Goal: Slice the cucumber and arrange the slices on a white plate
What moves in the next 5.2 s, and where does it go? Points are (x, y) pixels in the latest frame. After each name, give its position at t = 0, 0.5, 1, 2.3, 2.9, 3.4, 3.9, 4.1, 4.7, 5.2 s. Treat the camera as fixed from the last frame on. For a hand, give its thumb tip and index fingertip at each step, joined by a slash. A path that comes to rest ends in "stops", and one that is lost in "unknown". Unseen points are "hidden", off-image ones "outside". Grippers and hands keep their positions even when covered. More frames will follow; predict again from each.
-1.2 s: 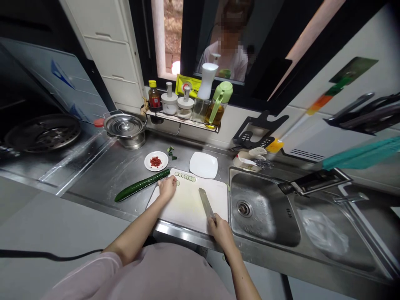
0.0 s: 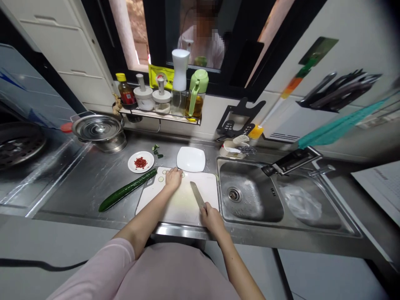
kitchen knife: (198, 197) (199, 197) (188, 204) (182, 202) (183, 202) (183, 202) (187, 207) (190, 207) (197, 201) (197, 202)
cucumber slice: hidden (180, 177) (173, 191) (173, 190) (173, 190) (174, 191) (173, 191) (173, 191) (174, 192) (166, 187)
left hand: (182, 174)/(183, 174) (177, 179)/(179, 179) (169, 188)/(171, 187) (170, 188)/(171, 186) (169, 188)/(171, 187) (170, 188)/(172, 187) (169, 187)/(171, 187) (171, 189)/(172, 189) (171, 190)/(172, 190) (164, 186)/(165, 186)
right hand: (203, 208)/(204, 208) (204, 207)/(204, 208) (196, 214)/(196, 215) (193, 215)/(189, 211) (193, 215)/(189, 211) (193, 214)/(190, 211) (197, 219)/(194, 216) (199, 218)/(198, 217) (202, 212)/(203, 213) (202, 212)/(203, 213)

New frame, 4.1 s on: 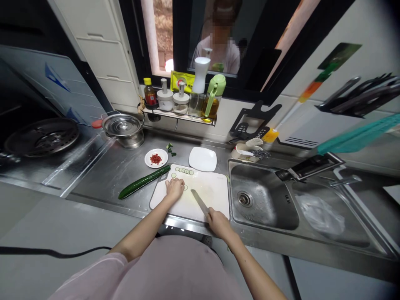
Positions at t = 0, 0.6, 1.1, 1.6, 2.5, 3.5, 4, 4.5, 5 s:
kitchen knife: (201, 203) (208, 199) (207, 199) (208, 199) (210, 198) (210, 198) (208, 198) (198, 202) (196, 202)
cucumber slice: (185, 187) (186, 188) (179, 183) (173, 176) stops
cucumber slice: (191, 172) (191, 172) (191, 172) (191, 172) (191, 173) (191, 173) (184, 189) stops
left hand: (183, 185)/(184, 185) (183, 187)/(184, 187) (176, 182)/(178, 182) (170, 176)/(172, 175) (190, 173)/(191, 171) (192, 174)/(193, 173) (185, 192)/(185, 184) (184, 190)/(184, 188) (184, 190)/(184, 188)
right hand: (209, 214)/(208, 214) (213, 209)/(213, 211) (212, 209)/(213, 211) (213, 209)/(213, 211) (214, 208)/(215, 207) (214, 208)/(214, 208) (213, 207)/(213, 207) (204, 211)/(205, 211) (204, 211)/(203, 211)

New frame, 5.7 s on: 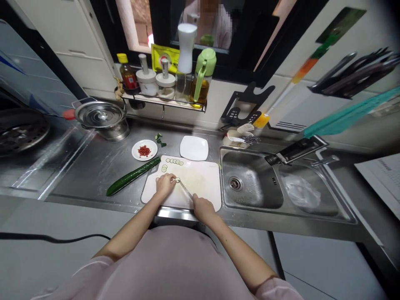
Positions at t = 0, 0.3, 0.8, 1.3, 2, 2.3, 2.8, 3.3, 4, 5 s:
kitchen knife: (188, 193) (187, 192) (187, 190) (187, 190) (189, 192) (197, 188) (203, 186) (203, 188) (202, 188) (194, 189)
cucumber slice: (177, 181) (178, 180) (178, 181) (178, 180) (178, 179) (178, 180) (165, 172) stops
cucumber slice: (181, 163) (181, 163) (181, 163) (181, 163) (181, 163) (181, 163) (181, 163) (181, 163) (182, 162) (181, 180)
left hand: (175, 180)/(176, 179) (175, 180)/(176, 179) (175, 180)/(176, 179) (175, 180)/(176, 178) (175, 180)/(176, 177) (175, 180)/(177, 179) (163, 172)/(164, 171) (166, 169)/(167, 167) (181, 163)/(183, 164) (177, 177)/(178, 177)
right hand: (199, 205)/(194, 200) (197, 202)/(193, 199) (196, 201)/(193, 197) (197, 201)/(193, 198) (200, 204)/(197, 202) (203, 199)/(203, 199) (208, 195)/(208, 197) (207, 195)/(208, 196) (207, 196)/(207, 196) (203, 199)/(201, 198)

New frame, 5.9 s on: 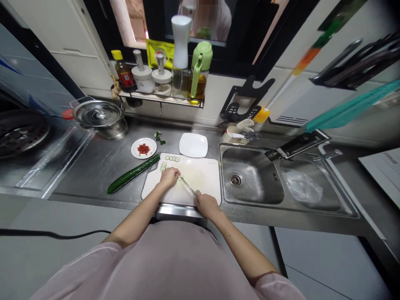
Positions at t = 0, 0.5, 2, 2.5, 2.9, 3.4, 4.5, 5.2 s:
kitchen knife: (191, 188) (190, 187) (194, 192) (202, 189) (202, 188) (202, 188) (202, 187) (193, 190)
cucumber slice: (181, 178) (179, 177) (181, 178) (176, 176) (163, 172) (163, 170) hidden (163, 171)
cucumber slice: (177, 159) (177, 159) (177, 159) (177, 159) (177, 159) (177, 159) (180, 162) (182, 177)
left hand: (177, 174)/(180, 175) (177, 174)/(180, 175) (179, 177)/(180, 176) (173, 176)/(174, 175) (160, 172)/(161, 171) (160, 171)/(162, 169) (179, 162)/(179, 162) (178, 173)/(179, 174)
right hand: (200, 199)/(197, 196) (199, 199)/(196, 196) (203, 202)/(202, 202) (207, 197)/(207, 198) (207, 197)/(207, 197) (207, 197)/(207, 197) (209, 197)/(208, 195) (202, 200)/(199, 198)

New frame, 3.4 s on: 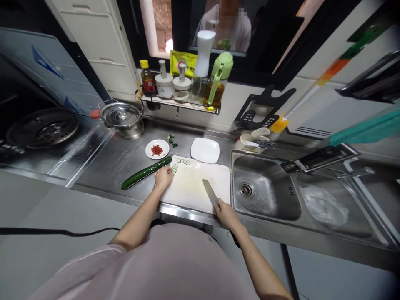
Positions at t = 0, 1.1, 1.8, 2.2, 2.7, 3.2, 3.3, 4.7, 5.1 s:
kitchen knife: (211, 194) (212, 193) (202, 195) (202, 194) (201, 193) (200, 192) (200, 192) (208, 196) (210, 191)
cucumber slice: (188, 163) (190, 166) (191, 181) (191, 181) (191, 180) (191, 180) (191, 180) (191, 180) (179, 178)
left hand: (171, 173)/(173, 171) (190, 166)/(190, 165) (188, 177)/(189, 177) (187, 177)/(189, 177) (187, 177)/(189, 177) (188, 177)/(189, 177) (188, 177)/(189, 177) (189, 179)/(191, 179) (177, 178)/(179, 177)
right hand: (216, 204)/(216, 205) (218, 204)/(217, 202) (211, 207)/(208, 204) (210, 207)/(207, 204) (210, 208)/(205, 202) (210, 206)/(205, 201) (209, 205)/(205, 200) (215, 207)/(213, 206) (217, 202)/(216, 201)

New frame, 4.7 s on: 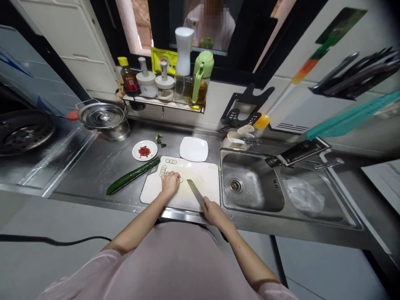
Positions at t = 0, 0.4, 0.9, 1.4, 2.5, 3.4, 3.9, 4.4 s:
cucumber slice: (181, 180) (168, 178) (161, 176) hidden (161, 176) stops
cucumber slice: (174, 162) (174, 162) (174, 162) (173, 161) (181, 180) stops
left hand: (179, 178)/(180, 179) (166, 178)/(168, 177) (159, 176)/(160, 176) (173, 162)/(174, 160) (178, 177)/(180, 177) stops
right hand: (204, 205)/(203, 204) (206, 200)/(205, 199) (205, 197)/(204, 197) (205, 197)/(203, 196) (202, 204)/(200, 202) stops

